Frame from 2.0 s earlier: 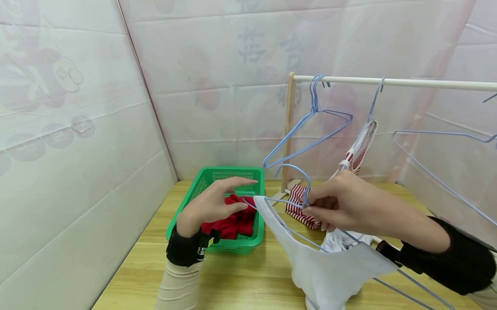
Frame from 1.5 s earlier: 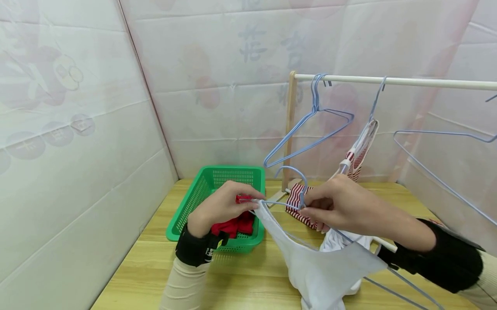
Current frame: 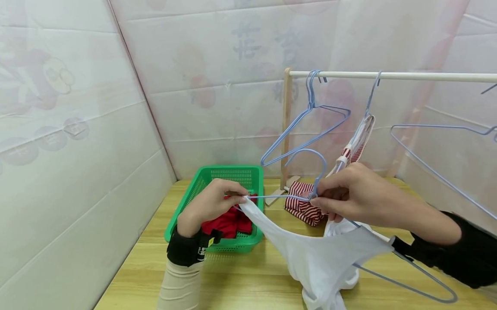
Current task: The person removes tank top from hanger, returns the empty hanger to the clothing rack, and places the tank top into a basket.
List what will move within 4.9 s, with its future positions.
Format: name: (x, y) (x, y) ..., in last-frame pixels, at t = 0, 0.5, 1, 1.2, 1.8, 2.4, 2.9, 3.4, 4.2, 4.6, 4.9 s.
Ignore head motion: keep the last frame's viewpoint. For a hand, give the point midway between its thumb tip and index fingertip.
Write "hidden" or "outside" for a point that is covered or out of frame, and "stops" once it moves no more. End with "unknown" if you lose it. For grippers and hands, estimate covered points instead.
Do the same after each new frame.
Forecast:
white tank top: (322, 261) (319, 257) (319, 255) (318, 254) (316, 254) (315, 252) (312, 249) stops
left hand: (250, 202) (245, 200) (241, 198) (239, 197) (238, 199) (238, 199) (237, 199) stops
right hand: (323, 210) (324, 209) (328, 209) (331, 210) (334, 210) (333, 210) (329, 208) (327, 209) (325, 207) stops

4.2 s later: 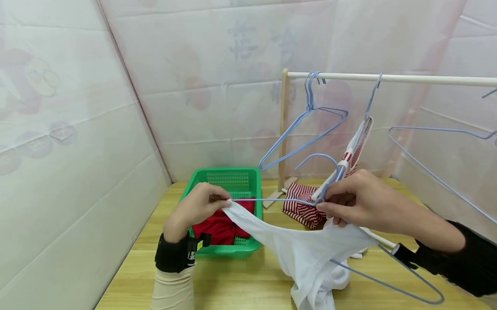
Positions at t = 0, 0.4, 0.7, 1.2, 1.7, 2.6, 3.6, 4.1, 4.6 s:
white tank top: (311, 256) (311, 255) (311, 254) (313, 258) (314, 259) (313, 256) (315, 254) (312, 261) (311, 269)
light blue wire hanger: (319, 225) (319, 224) (318, 224) (321, 228) (324, 229) (323, 225) (323, 211) (320, 194) (321, 181)
left hand: (233, 206) (233, 207) (232, 207) (233, 208) (235, 209) (236, 205) (235, 211) (242, 214) (244, 216)
right hand: (327, 215) (327, 215) (326, 214) (329, 218) (331, 219) (331, 216) (335, 203) (333, 189) (343, 175)

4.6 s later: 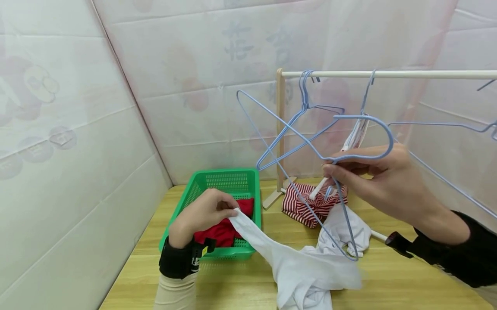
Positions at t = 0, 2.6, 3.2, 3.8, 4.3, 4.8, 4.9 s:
light blue wire hanger: (314, 179) hidden (422, 179) (415, 170) (410, 172) (406, 181) (405, 183)

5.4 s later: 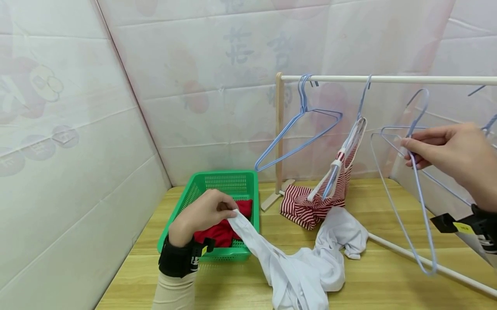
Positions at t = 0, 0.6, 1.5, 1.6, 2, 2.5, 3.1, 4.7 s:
light blue wire hanger: (403, 177) (407, 160) (404, 154) (400, 159) (400, 159) (394, 159) (387, 153) (387, 153)
right hand: (411, 140) (420, 119) (410, 120) (406, 125) (409, 125) (408, 127) (401, 165) (389, 234)

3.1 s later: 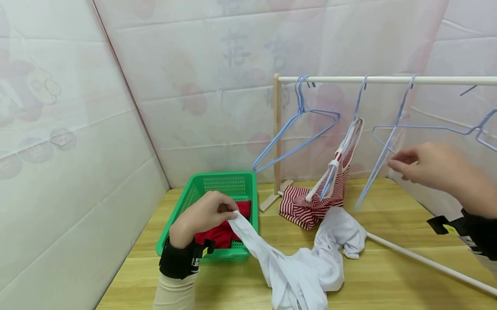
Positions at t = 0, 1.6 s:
left hand: (240, 219) (265, 217)
right hand: (397, 164) (387, 233)

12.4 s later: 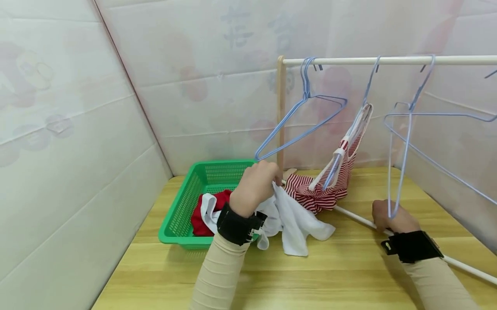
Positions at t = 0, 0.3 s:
white tank top: (281, 215) (270, 207)
left hand: (279, 185) (268, 174)

